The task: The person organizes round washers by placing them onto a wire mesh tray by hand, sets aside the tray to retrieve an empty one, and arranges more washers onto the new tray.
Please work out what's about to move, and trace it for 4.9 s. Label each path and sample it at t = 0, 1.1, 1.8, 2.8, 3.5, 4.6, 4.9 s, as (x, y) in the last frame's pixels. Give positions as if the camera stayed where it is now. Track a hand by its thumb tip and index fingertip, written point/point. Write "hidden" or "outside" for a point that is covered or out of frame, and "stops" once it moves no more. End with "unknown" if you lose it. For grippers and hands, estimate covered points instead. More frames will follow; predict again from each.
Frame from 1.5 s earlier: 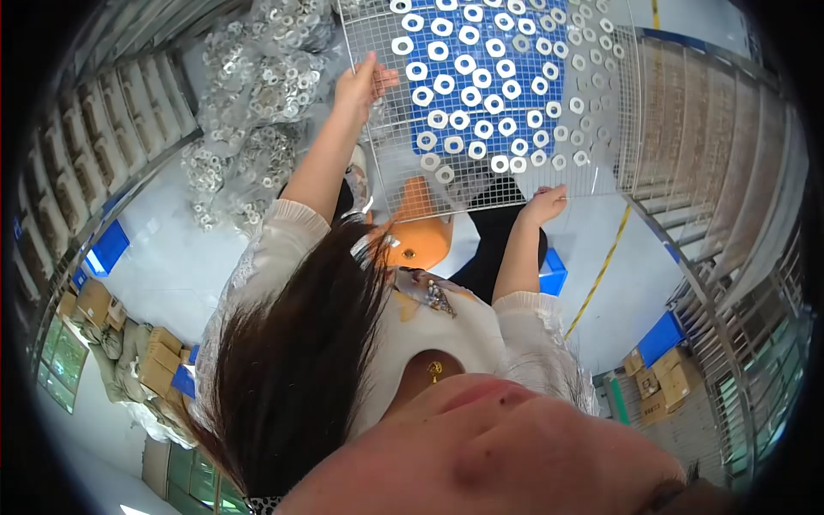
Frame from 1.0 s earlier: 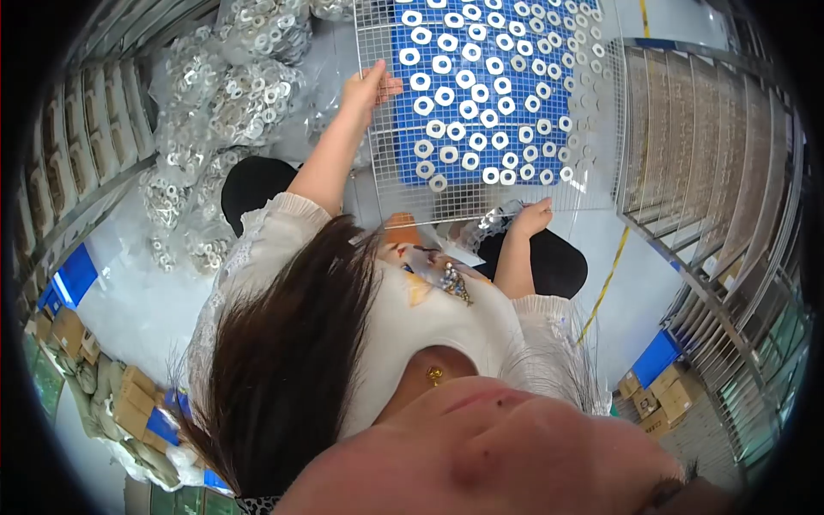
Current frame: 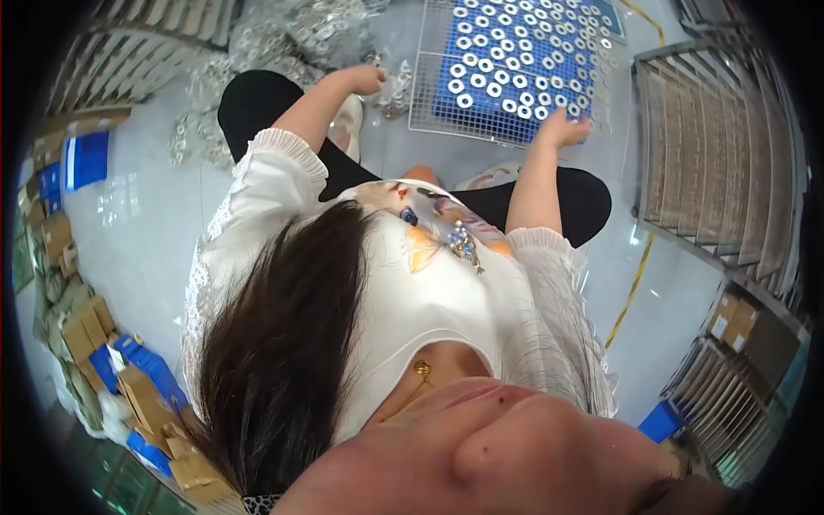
wire mesh tray: (518, 54) (518, 73) stops
clear plastic bag of washers: (393, 88) (378, 29) stops
handful of metal washers: hidden hidden (465, 58) (477, 33) (467, 7) (476, 48) (495, 51)
left hand: (374, 87)/(380, 79) (337, 14)/outside (351, 37)/(369, 16) (346, 34)/(369, 12) (343, 33)/(365, 11) (352, 30)/(371, 4) (355, 31)/(376, 6)
right hand: (564, 107)/(582, 115) (423, 65)/(417, 59) (457, 62)/(465, 49) (468, 37)/(476, 25) (460, 9)/(470, 5) (471, 50)/(477, 39) (488, 54)/(498, 47)

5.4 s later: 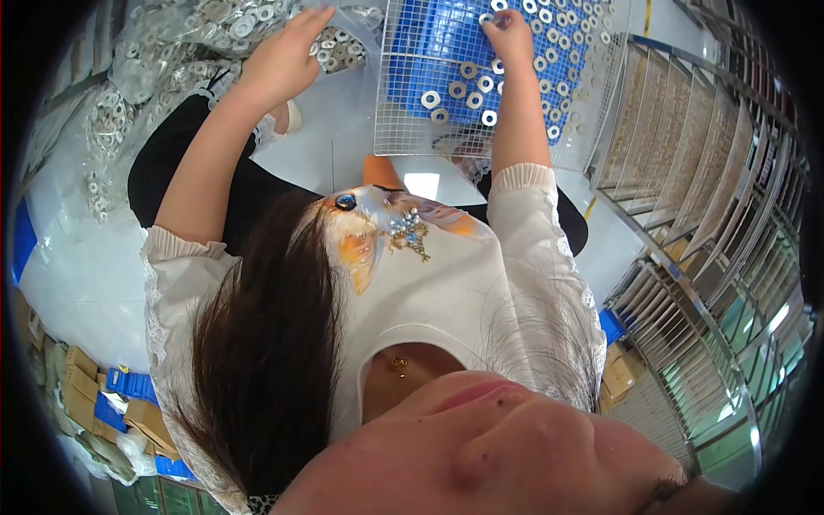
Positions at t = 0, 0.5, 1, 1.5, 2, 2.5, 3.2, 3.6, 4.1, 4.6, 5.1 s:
clear plastic bag of washers: (340, 54) (339, 50) (332, 48) (337, 52) (341, 59) (346, 75) (339, 90) (343, 79) (348, 65) stops
handful of metal washers: (502, 21) (504, 2) outside (395, 35) hidden hidden hidden hidden hidden hidden hidden
handful of metal washers: hidden hidden hidden hidden hidden (455, 87) (440, 109) (425, 94) hidden hidden hidden
handful of metal washers: hidden hidden hidden hidden hidden hidden hidden hidden hidden (489, 83) (504, 66)
left hand: (302, 53)/(333, 6) (302, 55)/(331, 8) (299, 55)/(330, 6) (309, 53)/(323, 11) (304, 54)/(333, 7) (314, 57)/(335, 14) (313, 65)/(330, 21) (317, 67)/(335, 21) (314, 61)/(346, 17) stops
right hand: (485, 25)/(498, 15) (487, 6)/outside outside (379, 15)/(381, 13) (457, 60)/(475, 49) (450, 96)/(458, 78) (435, 117)/(445, 102) (403, 102)/(417, 85) (458, 99)/(472, 85) (478, 88)/(494, 78) (494, 70)/(511, 58)

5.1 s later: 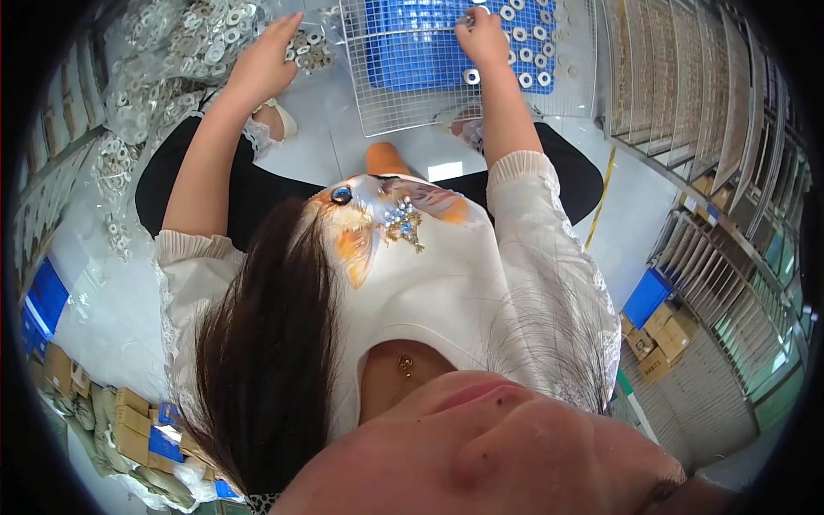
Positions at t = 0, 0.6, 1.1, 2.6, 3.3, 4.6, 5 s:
clear plastic bag of washers: (310, 54) (307, 49) (307, 49) (293, 54) (310, 54) (305, 47) (306, 46)
handful of metal washers: (469, 22) (483, 8) (492, 2) hidden hidden hidden hidden
handful of metal washers: hidden hidden hidden hidden (489, 75) (501, 36) (522, 34)
left hand: (281, 58)/(299, 14) (279, 62)/(297, 14) (278, 62)/(298, 14) (252, 63)/(255, 22) (278, 53)/(293, 6) (273, 56)/(292, 12) (268, 59)/(289, 14)
right hand: (460, 28)/(473, 13) (474, 9)/(490, 4) (475, 5)/outside (330, 14)/outside (481, 84)/(489, 67) (493, 38)/(507, 31) (511, 34)/(527, 29)

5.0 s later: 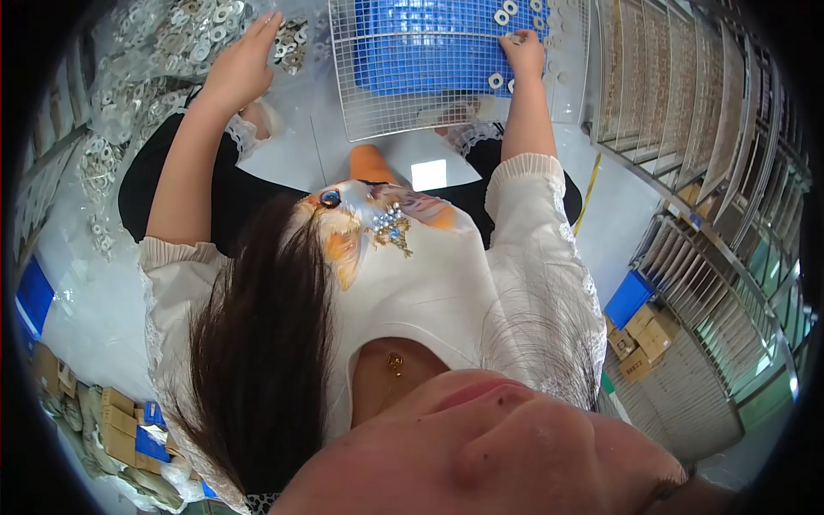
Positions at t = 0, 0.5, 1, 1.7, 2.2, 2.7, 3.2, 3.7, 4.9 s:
clear plastic bag of washers: (294, 49) (290, 48) (273, 57) (293, 50) (310, 52) (313, 40) (309, 41) (293, 51) (296, 53)
handful of metal washers: (515, 40) (508, 13) (284, 49) hidden hidden hidden hidden hidden hidden
handful of metal washers: hidden hidden hidden (502, 83) (538, 87) (534, 68) (544, 47) (533, 39) hidden
left hand: (254, 62)/(278, 14) (252, 64)/(276, 15) (243, 70)/(251, 23) (258, 61)/(277, 12) (274, 54)/(294, 5) (276, 56)/(296, 8) (273, 58)/(294, 12) (267, 58)/(284, 11) (269, 52)/(280, 5)
right hand: (503, 40)/(520, 36) (493, 17)/(513, 11) (284, 36)/(288, 24) (492, 86)/(505, 72) (526, 86)/(540, 81) (525, 71)/(537, 65) (531, 45)/(545, 40) (506, 35)/(524, 30) (509, 60)/(526, 56)

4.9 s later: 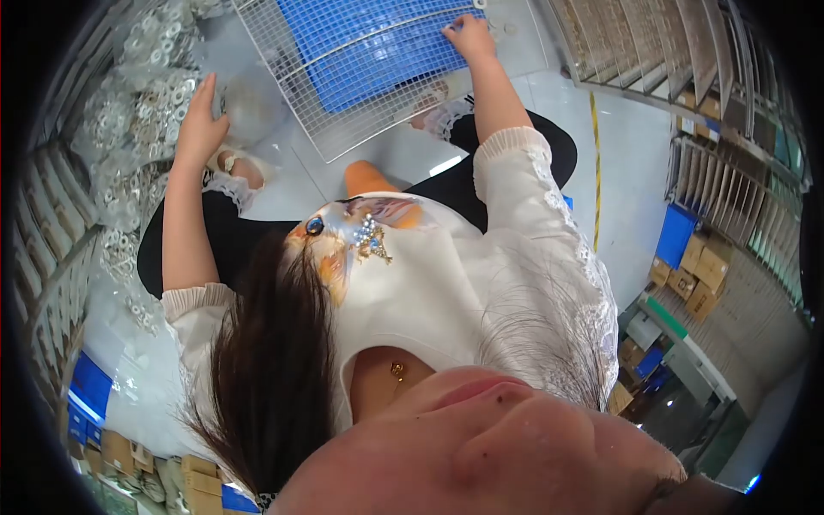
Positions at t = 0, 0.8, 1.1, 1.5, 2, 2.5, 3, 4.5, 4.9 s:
clear plastic bag of washers: (242, 106) (252, 88) (252, 87) (253, 85) (252, 93) (249, 92) (249, 90) (222, 123) (225, 101)
handful of metal washers: hidden hidden (526, 28) (504, 16) (500, 8) outside outside (223, 108) hidden
left hand: (220, 114)/(212, 73) (227, 108)/(225, 67) (228, 108)/(226, 66) (230, 109)/(228, 66) (228, 114)/(229, 72) (227, 114)/(229, 71) (227, 114)/(229, 70) (199, 138)/(189, 95) (204, 130)/(198, 86)
right hand: (444, 32)/(459, 21) (505, 27)/(513, 29) (507, 25)/(518, 24) (489, 18)/(500, 12) (483, 10)/(496, 8) outside outside (215, 116)/(219, 100) (306, 9)/outside

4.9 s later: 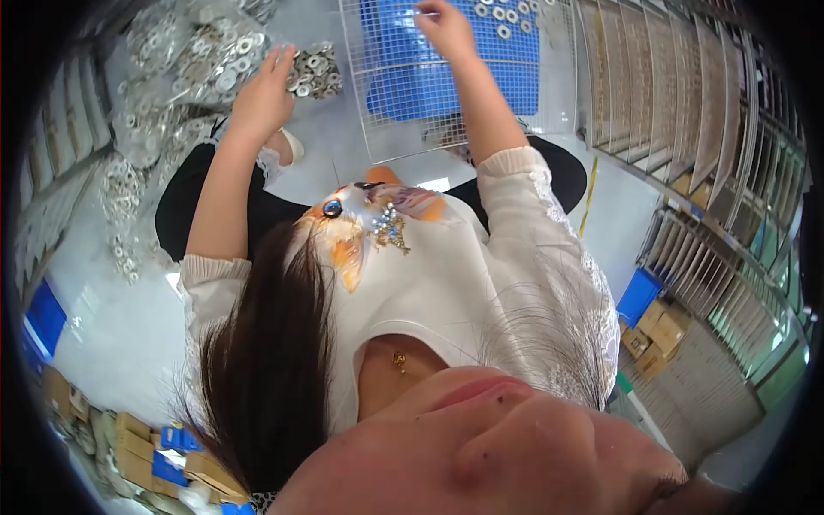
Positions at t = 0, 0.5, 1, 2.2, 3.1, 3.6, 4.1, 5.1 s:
clear plastic bag of washers: (314, 75) (324, 60) (329, 56) (319, 58) (306, 62) (317, 60) (327, 53) (348, 41)
handful of metal washers: hidden (512, 20) (488, 5) outside outside hidden hidden hidden
handful of metal washers: hidden hidden hidden hidden hidden hidden (514, 16) (551, 23)
left hand: (281, 94)/(293, 47) (298, 82)/(308, 38) (311, 79)/(323, 38) (297, 74)/(314, 36) (284, 72)/(291, 27) (286, 69)/(291, 26) (308, 61)/(310, 22) (324, 59)/(325, 23)
right hand: (416, 20)/(420, 8) (500, 25)/(510, 17) (480, 10)/(491, 0) outside outside (352, 30)/(358, 6) (506, 17)/(519, 12) (545, 24)/(558, 25)

